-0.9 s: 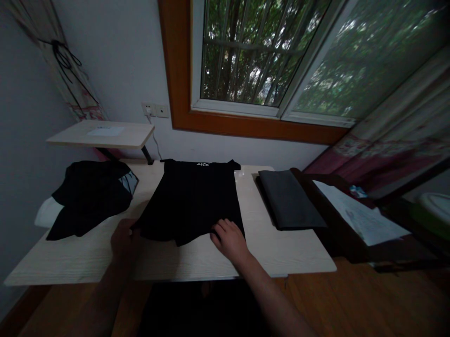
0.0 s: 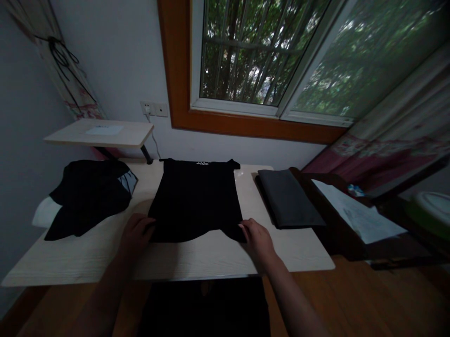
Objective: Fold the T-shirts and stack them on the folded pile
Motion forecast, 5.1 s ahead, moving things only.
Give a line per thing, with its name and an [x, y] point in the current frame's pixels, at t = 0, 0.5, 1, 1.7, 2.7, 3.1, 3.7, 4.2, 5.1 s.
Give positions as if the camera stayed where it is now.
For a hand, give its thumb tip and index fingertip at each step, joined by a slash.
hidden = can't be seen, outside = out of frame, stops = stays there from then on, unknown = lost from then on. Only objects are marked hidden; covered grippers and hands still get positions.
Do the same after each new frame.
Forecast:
black T-shirt with white LIFE print: [198, 196] [198, 197] [200, 198] [200, 204] [199, 208] [196, 218] [196, 220] [196, 228] [195, 228]
left hand: [151, 224]/[154, 221] [145, 228]/[148, 224] [146, 227]/[151, 224] [130, 250]/[135, 252] [142, 229]/[147, 228] [138, 241]/[139, 244] [152, 210]/[154, 211] [148, 232]/[140, 244] [143, 201]/[147, 199]
right hand: [242, 227]/[239, 228] [248, 234]/[239, 228] [265, 226]/[261, 225] [263, 235]/[258, 239] [248, 219]/[244, 216] [253, 232]/[248, 232] [241, 213]/[237, 212] [247, 231]/[241, 232] [237, 209]/[234, 205]

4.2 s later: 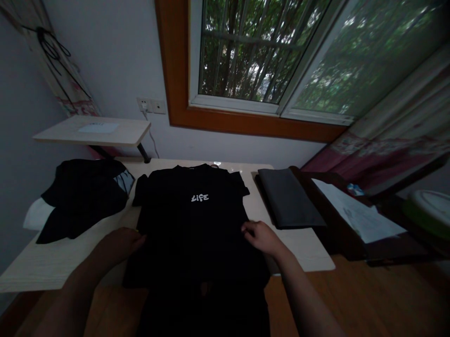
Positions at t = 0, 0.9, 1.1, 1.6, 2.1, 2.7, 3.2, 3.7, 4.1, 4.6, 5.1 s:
left hand: [146, 234]/[137, 247] [140, 202]/[144, 200] [134, 196]/[137, 193] [135, 199]/[132, 202] [142, 198]/[141, 198] [138, 189]/[141, 187] [142, 192]/[143, 187] [134, 194]/[137, 189] [163, 188]/[171, 183] [179, 189]/[184, 187] [176, 180]/[174, 177]
right hand: [248, 233]/[241, 233] [237, 210]/[234, 206] [238, 208]/[238, 202] [240, 211]/[239, 206] [244, 211]/[245, 211] [246, 192]/[248, 187] [239, 191]/[243, 188] [258, 192]/[259, 185] [244, 192]/[242, 186] [204, 189]/[196, 185] [206, 179]/[209, 177]

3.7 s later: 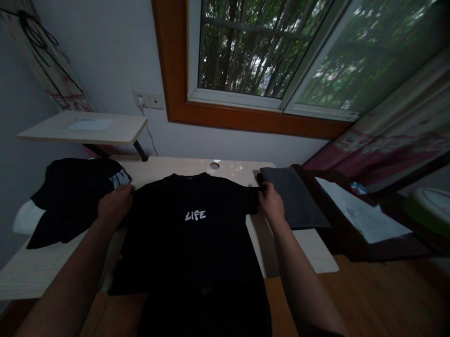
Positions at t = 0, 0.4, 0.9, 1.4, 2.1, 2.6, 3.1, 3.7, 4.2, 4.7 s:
left hand: [130, 195]/[134, 190] [161, 188]/[169, 183] [178, 189]/[183, 187] [175, 180]/[172, 177] [167, 179]/[170, 177] [182, 193]/[184, 185] [170, 192]/[172, 185] [174, 188]/[175, 181] [168, 185]/[170, 176] [165, 181]/[166, 173]
right hand: [261, 193]/[262, 185] [247, 192]/[243, 186] [204, 189]/[195, 185] [206, 179]/[209, 176] [234, 185]/[234, 182] [244, 197]/[245, 187] [262, 205]/[258, 198] [212, 188]/[211, 181] [227, 183]/[224, 178] [254, 194]/[254, 196]

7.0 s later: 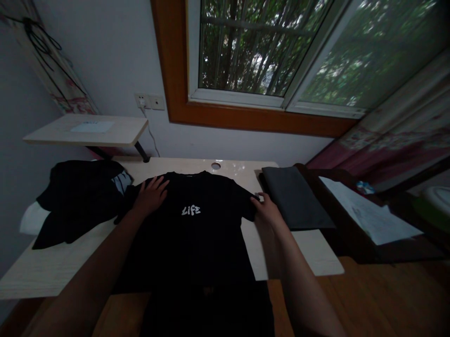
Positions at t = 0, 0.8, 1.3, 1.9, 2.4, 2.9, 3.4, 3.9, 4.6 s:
right hand: [252, 199]/[257, 195] [252, 199]/[258, 190] [251, 193]/[251, 191] [252, 199]/[249, 193] [207, 185]/[197, 181] [207, 181]/[210, 177] [206, 176]/[209, 172] [206, 177]/[206, 173] [213, 177]/[209, 169]

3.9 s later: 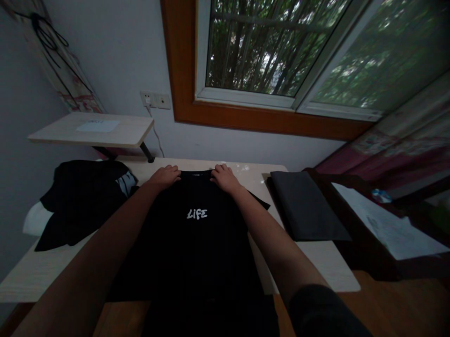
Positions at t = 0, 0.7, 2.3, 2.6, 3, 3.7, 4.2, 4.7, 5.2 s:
black T-shirt with white LIFE print: [193, 238] [195, 238] [207, 240] [207, 240] [203, 240] [201, 241] [201, 241] [199, 242] [196, 242]
left hand: [180, 179]/[178, 178] [181, 178]/[183, 172] [145, 193]/[146, 182] [143, 196]/[143, 193] [132, 182]/[134, 178] [159, 199]/[161, 195] [149, 199]/[152, 199] [142, 189]/[142, 188] [149, 195]/[152, 192]
right hand: [212, 180]/[213, 176] [219, 181]/[216, 172] [228, 198]/[228, 190] [233, 201]/[232, 192] [229, 204]/[230, 194] [245, 204]/[241, 199] [263, 211]/[265, 209] [269, 200]/[269, 200] [254, 202]/[253, 200]

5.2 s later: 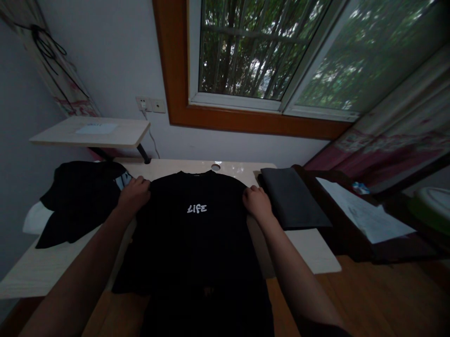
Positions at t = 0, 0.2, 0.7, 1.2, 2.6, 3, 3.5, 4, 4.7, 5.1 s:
black T-shirt with white LIFE print: [193, 234] [194, 234] [193, 232] [194, 230] [194, 232] [193, 232] [194, 232] [195, 233] [200, 233] [202, 233]
left hand: [147, 192]/[149, 189] [168, 192]/[171, 190] [176, 186]/[173, 177] [170, 183]/[169, 175] [180, 186]/[176, 176] [180, 186]/[176, 177] [180, 187]/[176, 177] [177, 186]/[177, 178] [196, 214]/[199, 202] [197, 211]/[198, 198]
right hand: [245, 195]/[244, 194] [224, 193]/[222, 189] [213, 186]/[216, 178] [223, 182]/[226, 174] [248, 191]/[253, 190] [255, 183]/[254, 183] [212, 189]/[216, 180] [223, 190]/[229, 182] [238, 192]/[243, 184] [242, 192]/[247, 183]

